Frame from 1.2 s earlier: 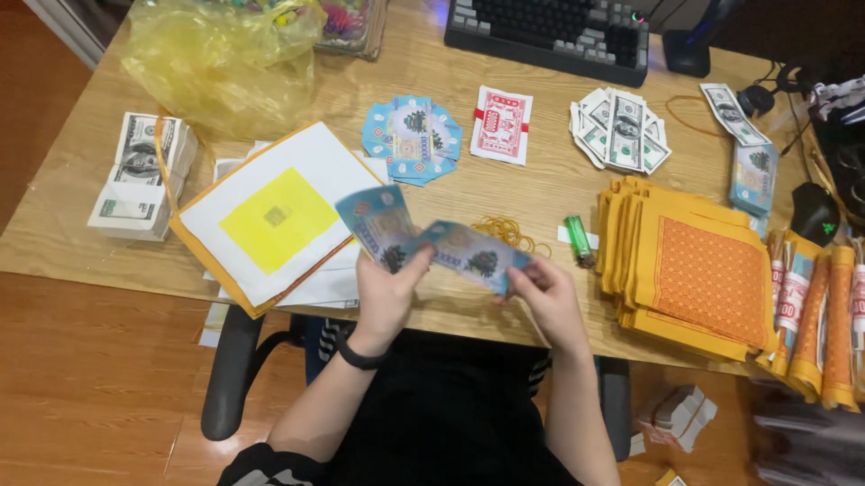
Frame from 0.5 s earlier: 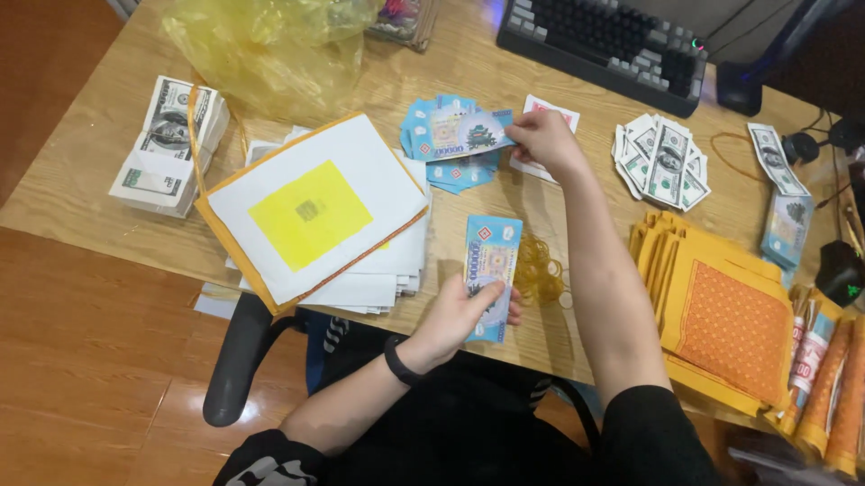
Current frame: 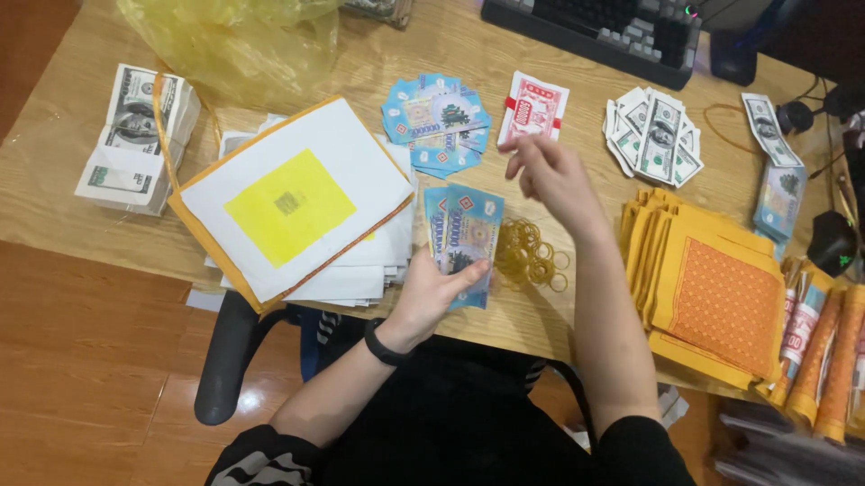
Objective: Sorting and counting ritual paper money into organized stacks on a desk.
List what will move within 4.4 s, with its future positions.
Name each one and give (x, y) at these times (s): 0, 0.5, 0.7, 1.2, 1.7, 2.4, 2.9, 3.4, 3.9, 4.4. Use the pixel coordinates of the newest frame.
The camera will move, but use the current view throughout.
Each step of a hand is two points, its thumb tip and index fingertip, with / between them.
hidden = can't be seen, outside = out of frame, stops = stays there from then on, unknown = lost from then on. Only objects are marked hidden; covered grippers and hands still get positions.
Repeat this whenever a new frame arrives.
bunch of blue paper banknotes: (461, 243) (516, 283) (512, 295) (480, 280) (493, 280) (488, 284) (484, 284) (489, 285) (485, 261) (504, 288)
few blue paper banknotes: hidden (566, 307) (553, 309) (564, 329) (520, 344) (582, 301) (545, 329) (586, 294) (610, 295) (631, 291)
left hand: (491, 260)/(475, 237) (506, 283)/(508, 263) (520, 297)/(523, 292) (516, 287)/(508, 280) (526, 312)/(505, 290) (518, 301)/(513, 290) (531, 311)/(513, 283) (501, 265)/(498, 267) (521, 247)/(498, 247) (511, 312)/(525, 273)
right hand: (524, 138)/(502, 150) (566, 293)/(571, 320) (553, 295)/(558, 293) (556, 297)/(565, 307) (517, 308)/(527, 301) (593, 290)/(596, 276) (541, 304)/(552, 303) (589, 277)/(588, 271) (623, 282)/(603, 249) (633, 274)/(625, 240)

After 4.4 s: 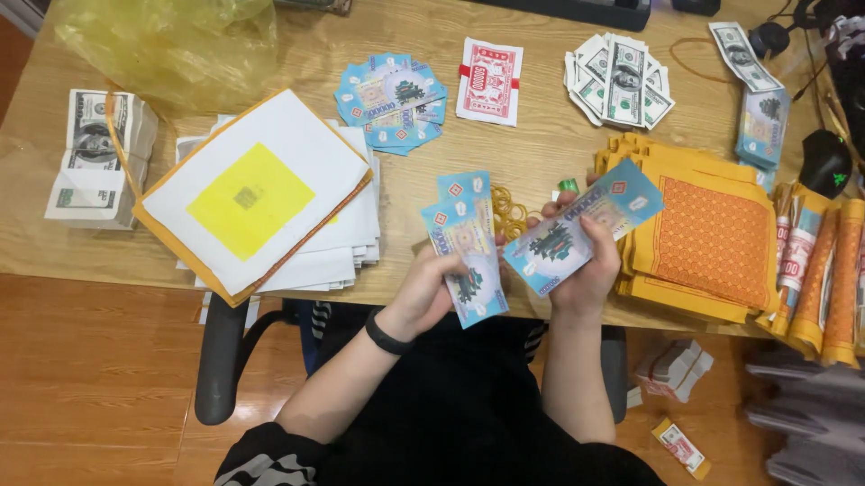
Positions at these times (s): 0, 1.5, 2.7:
bunch of blue paper banknotes: (468, 248) (349, 206) (432, 227)
few blue paper banknotes: (582, 227) (435, 133) (368, 108)
left hand: (476, 270)/(487, 231) (364, 191)/(375, 181) (420, 205)/(441, 233)
right hand: (589, 213)/(581, 182) (472, 150)/(476, 145) (455, 192)/(468, 193)

